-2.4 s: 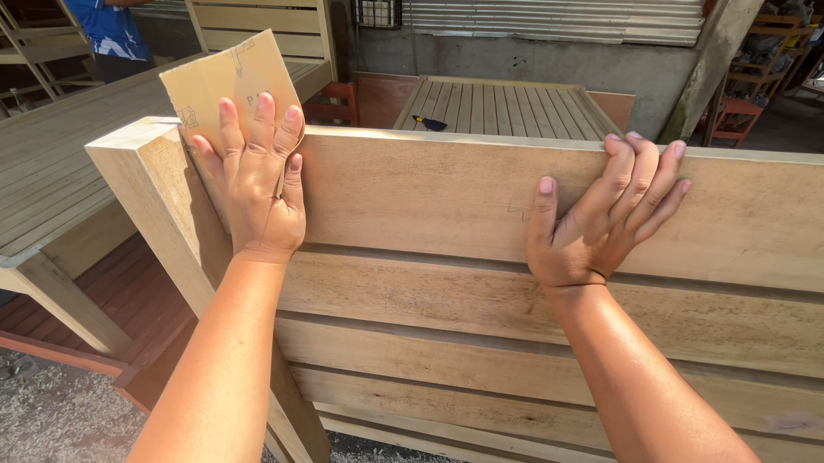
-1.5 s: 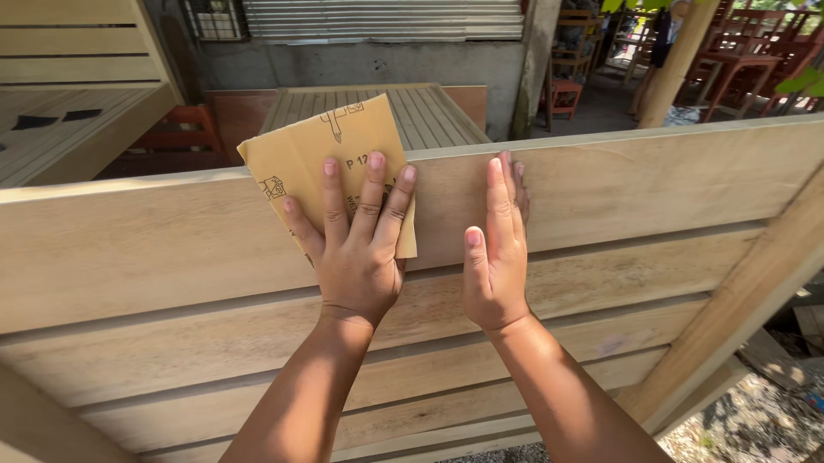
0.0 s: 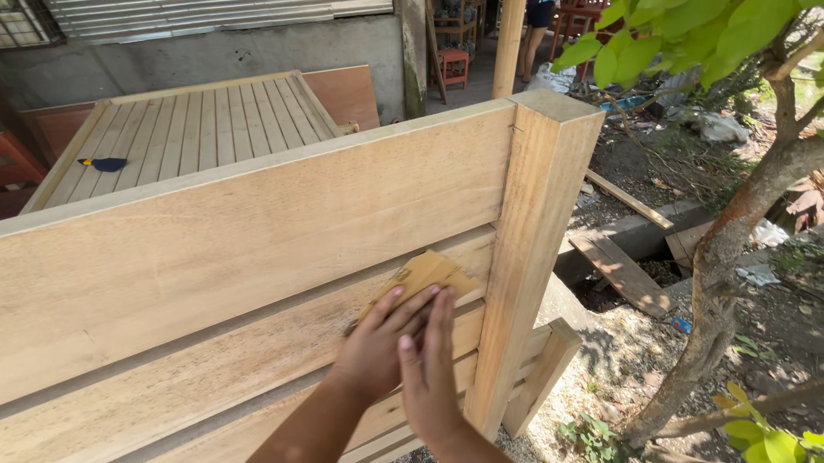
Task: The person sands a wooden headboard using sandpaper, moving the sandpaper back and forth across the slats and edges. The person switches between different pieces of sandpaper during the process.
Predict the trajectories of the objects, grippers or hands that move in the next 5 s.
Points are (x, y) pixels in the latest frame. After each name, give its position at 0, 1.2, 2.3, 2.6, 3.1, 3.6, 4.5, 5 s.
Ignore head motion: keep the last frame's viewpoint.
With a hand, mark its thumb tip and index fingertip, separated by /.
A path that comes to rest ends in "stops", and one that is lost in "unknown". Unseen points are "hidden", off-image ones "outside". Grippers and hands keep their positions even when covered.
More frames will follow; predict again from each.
tan and black sandpaper sheet: (412, 291) (279, 354) (340, 372) (359, 380) (378, 377) (381, 355) (186, 424) (439, 312)
left hand: (421, 352)/(433, 306) (265, 428)/(293, 373) outside/(309, 442) (331, 430)/(352, 403) (322, 382)/(328, 358) (371, 361)/(374, 352) (153, 445)/(166, 438) (417, 307)/(422, 301)
right hand: (403, 338)/(438, 294) (222, 416)/(305, 364) (365, 324)/(355, 321) (388, 357)/(365, 350) (407, 355)/(393, 343) (400, 336)/(384, 328) (194, 417)/(183, 399) (446, 301)/(434, 294)

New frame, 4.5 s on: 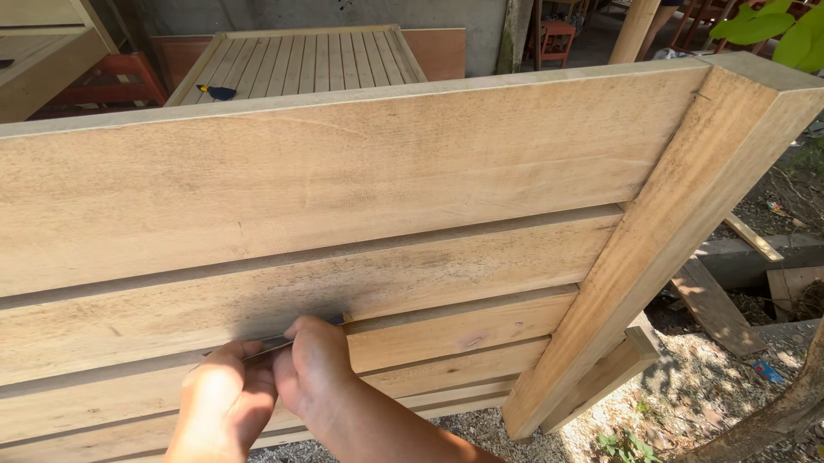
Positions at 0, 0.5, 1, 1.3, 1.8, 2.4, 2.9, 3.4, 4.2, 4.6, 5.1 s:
tan and black sandpaper sheet: (281, 337) (531, 291) (398, 309) (176, 356) (265, 332) (391, 309) outside (14, 408) (249, 362) (511, 313) (451, 326)
left hand: (251, 348)/(261, 345) (512, 280)/(517, 275) (376, 309)/(384, 301) (153, 354)/(173, 347) (226, 336)/(238, 329) (358, 312)/(358, 304) outside outside (217, 365)/(226, 355) (494, 317)/(482, 303) (424, 337)/(414, 305)
right hand: (291, 332)/(282, 314) (540, 281)/(526, 272) (414, 297)/(406, 284) (198, 341)/(203, 331) (289, 326)/(284, 325) (397, 298)/(386, 287) outside (7, 401)/(3, 384) (266, 353)/(261, 343) (526, 310)/(514, 293) (466, 327)/(460, 307)

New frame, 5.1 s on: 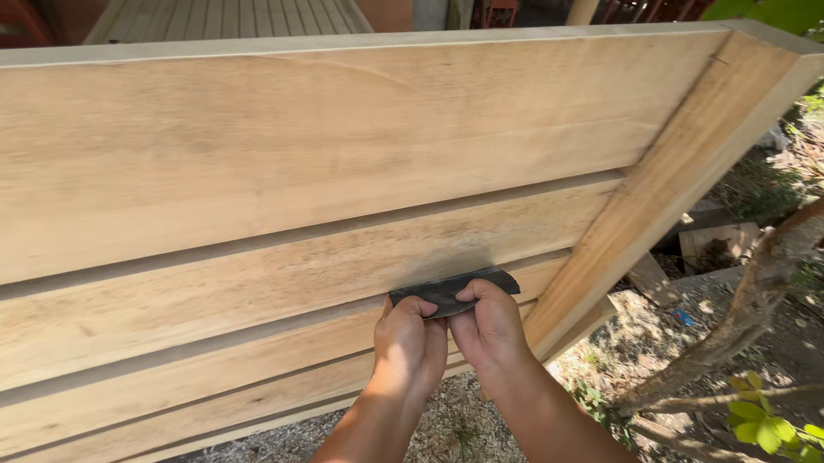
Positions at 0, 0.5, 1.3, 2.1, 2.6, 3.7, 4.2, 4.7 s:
tan and black sandpaper sheet: (451, 292) (34, 399) (412, 284) (368, 290) (33, 389) outside outside outside
left hand: (428, 304)/(413, 274) outside (383, 284)/(383, 276) (341, 297)/(339, 283) outside/(24, 369) (1, 348)/outside outside outside
right hand: (463, 292)/(455, 273) (59, 380)/(49, 367) (424, 273)/(413, 264) (385, 280)/(381, 265) (42, 379)/(30, 367) (30, 334)/outside (32, 315)/outside (44, 317)/outside

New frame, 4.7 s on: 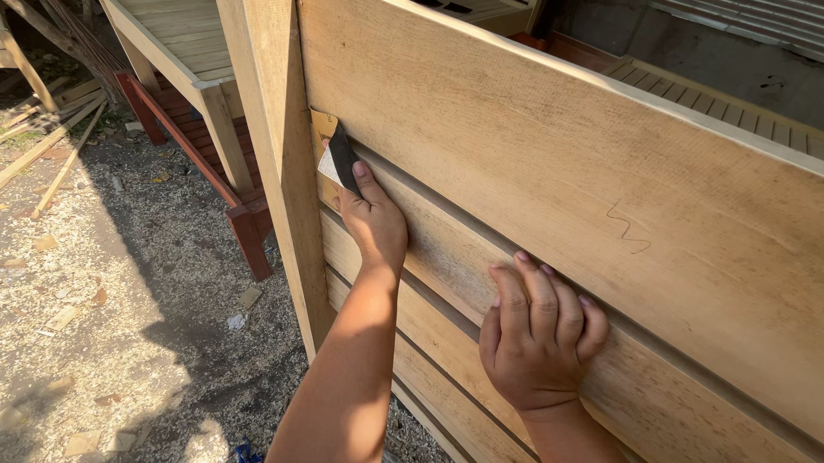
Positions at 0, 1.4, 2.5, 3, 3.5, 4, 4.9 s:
tan and black sandpaper sheet: (333, 157) (339, 167) (628, 414) outside outside (583, 394) (496, 313)
left hand: (370, 176)/(352, 152) (370, 197)/(350, 162) (624, 450)/outside outside outside (423, 257)/(464, 233) (408, 252)/(450, 236)
right hand: (507, 298)/(502, 268) (508, 301)/(504, 271) outside outside outside (535, 347)/(621, 396) (448, 294)/(511, 298)

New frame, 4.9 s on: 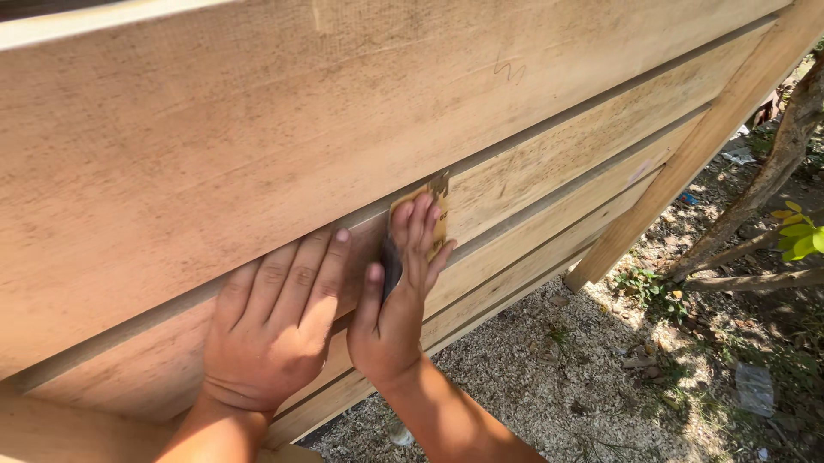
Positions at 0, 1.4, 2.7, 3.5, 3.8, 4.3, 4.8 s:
tan and black sandpaper sheet: (417, 229) (461, 214) (654, 113) (682, 96) (713, 73) (709, 73) (584, 137)
left hand: (327, 287)/(336, 229) (344, 318)/(327, 261) (656, 127)/(665, 85) (653, 129)/(652, 94) (660, 129)/(663, 100) (641, 171)/(631, 156) (552, 211)/(574, 177)
right hand: (376, 267)/(409, 210) (441, 213)/(473, 181) (631, 117)/(655, 92) (670, 98)/(686, 73) (684, 86)/(699, 65) (688, 78)/(706, 61) (539, 167)/(557, 126)

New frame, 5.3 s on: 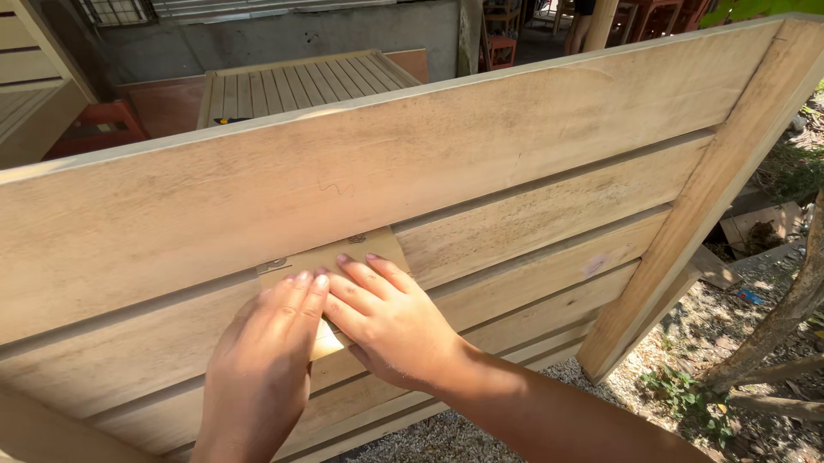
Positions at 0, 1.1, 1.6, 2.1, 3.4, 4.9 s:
tan and black sandpaper sheet: (337, 280) (358, 270) (568, 205) (592, 195) hidden (404, 259)
left hand: (293, 337)/(312, 279) (387, 274)/(374, 247) (607, 200)/(588, 168) (633, 194)/(616, 165) (174, 351)/(157, 300) (422, 267)/(408, 220)
right hand: (352, 323)/(327, 285) (399, 268)/(385, 236) (621, 199)/(607, 169) (644, 199)/(633, 161) (194, 350)/(176, 298) (424, 296)/(434, 216)

